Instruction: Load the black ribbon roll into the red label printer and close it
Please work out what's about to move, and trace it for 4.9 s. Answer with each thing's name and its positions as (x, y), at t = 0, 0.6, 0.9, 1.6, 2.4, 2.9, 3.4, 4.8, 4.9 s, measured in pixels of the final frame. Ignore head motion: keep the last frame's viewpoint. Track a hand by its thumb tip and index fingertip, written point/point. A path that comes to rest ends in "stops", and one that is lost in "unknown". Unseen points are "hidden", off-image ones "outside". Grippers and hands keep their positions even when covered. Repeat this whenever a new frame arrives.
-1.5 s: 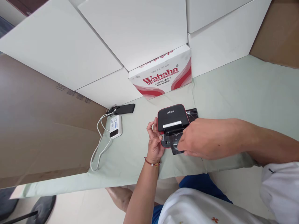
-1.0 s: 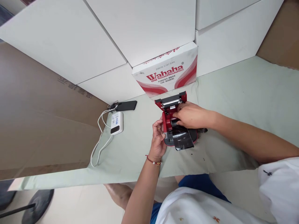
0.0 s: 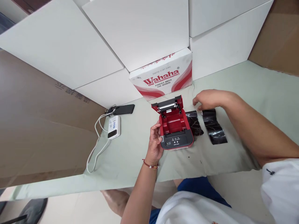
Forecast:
glossy black ribbon roll: (211, 121) (208, 114) stops
wrinkled black ribbon roll: (194, 122) (183, 133) (175, 130) (176, 134) (173, 142) (174, 138) (175, 135) (196, 122) (196, 125)
left hand: (162, 137)/(160, 126) (162, 137)/(160, 126) (161, 139)/(160, 128) (179, 157)/(188, 150) (159, 137)/(167, 133) (161, 137)/(150, 117) (164, 138)/(151, 116) (162, 137)/(160, 120) (162, 137)/(160, 120)
right hand: (200, 111)/(196, 108) (186, 125)/(180, 124) (177, 126)/(177, 125) (173, 113)/(170, 112) (188, 133)/(190, 137) unknown

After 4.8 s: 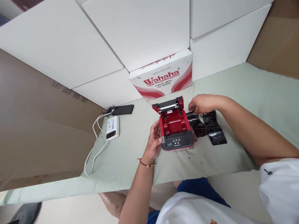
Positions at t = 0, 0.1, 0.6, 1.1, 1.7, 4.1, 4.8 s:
glossy black ribbon roll: (214, 126) (214, 126) (211, 124) (173, 128) (178, 134) (176, 132) (173, 136)
left hand: (162, 137)/(160, 120) (162, 137)/(160, 120) (163, 137)/(160, 120) (162, 138)/(160, 120) (163, 137)/(160, 121) (163, 137)/(152, 119) (163, 136)/(159, 121)
right hand: (197, 112)/(191, 111) (200, 113)/(194, 109) (212, 120)/(205, 119) (176, 124)/(173, 123) (172, 110)/(166, 112) (182, 139)/(181, 142) (175, 128)/(174, 128)

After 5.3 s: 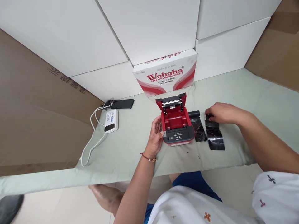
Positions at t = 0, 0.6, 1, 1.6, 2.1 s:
glossy black ribbon roll: (214, 129) (217, 138) stops
wrinkled black ribbon roll: (197, 124) (196, 120) (188, 122) (174, 126) (176, 130)
left hand: (164, 131)/(161, 116) (164, 131)/(161, 117) (164, 131)/(161, 117) (163, 131)/(161, 117) (177, 146)/(171, 129)
right hand: (209, 116)/(206, 115) (196, 114)/(187, 109) unknown

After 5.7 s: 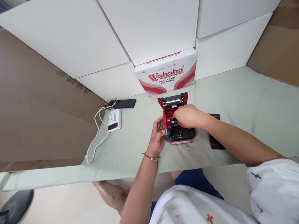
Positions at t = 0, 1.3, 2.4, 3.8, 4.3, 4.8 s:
glossy black ribbon roll: (216, 134) hidden (180, 129) (181, 127) (179, 128) (205, 113)
wrinkled black ribbon roll: (176, 127) (201, 133) stops
left hand: (166, 130)/(163, 118) (165, 130)/(163, 118) (164, 130)/(161, 118) (166, 131)/(157, 119) (166, 130)/(162, 121) (166, 131)/(162, 121)

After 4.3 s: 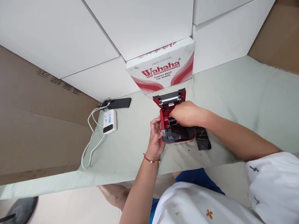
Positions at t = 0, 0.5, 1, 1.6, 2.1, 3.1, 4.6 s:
glossy black ribbon roll: (178, 128) (206, 111) (218, 126) stops
wrinkled black ribbon roll: (202, 138) (202, 138) (197, 133) (189, 125) (176, 128) (176, 128) (176, 135)
left hand: (164, 131)/(160, 120) (164, 132)/(160, 121) (164, 132)/(160, 121) (164, 131)/(159, 121) (164, 132)/(159, 121) (177, 146)/(182, 142) (164, 129)/(148, 111)
right hand: (179, 119)/(176, 119) (206, 102)/(198, 102) unknown

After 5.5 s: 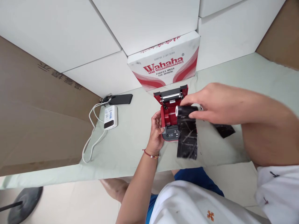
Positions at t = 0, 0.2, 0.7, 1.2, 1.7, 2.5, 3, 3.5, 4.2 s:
glossy black ribbon roll: (225, 129) (225, 129) (216, 117) (188, 128) (178, 130) (179, 133) (179, 133) (180, 129) (179, 126)
wrinkled black ribbon roll: (187, 126) (206, 123) (203, 136) stops
left hand: (165, 128)/(161, 112) (165, 127)/(161, 112) (165, 128)/(161, 113) (164, 127)/(161, 113) (164, 128)/(160, 113) (153, 125)/(163, 118) (163, 128)/(158, 118) (165, 128)/(154, 115) (165, 127)/(160, 117)
right hand: (193, 113)/(184, 111) (209, 112)/(203, 109) (211, 110)/(204, 108) (186, 115)/(177, 111) (178, 120)/(177, 119) (193, 125)/(196, 126) (189, 117)/(192, 121) (187, 124)/(188, 130) (182, 118)/(177, 117)

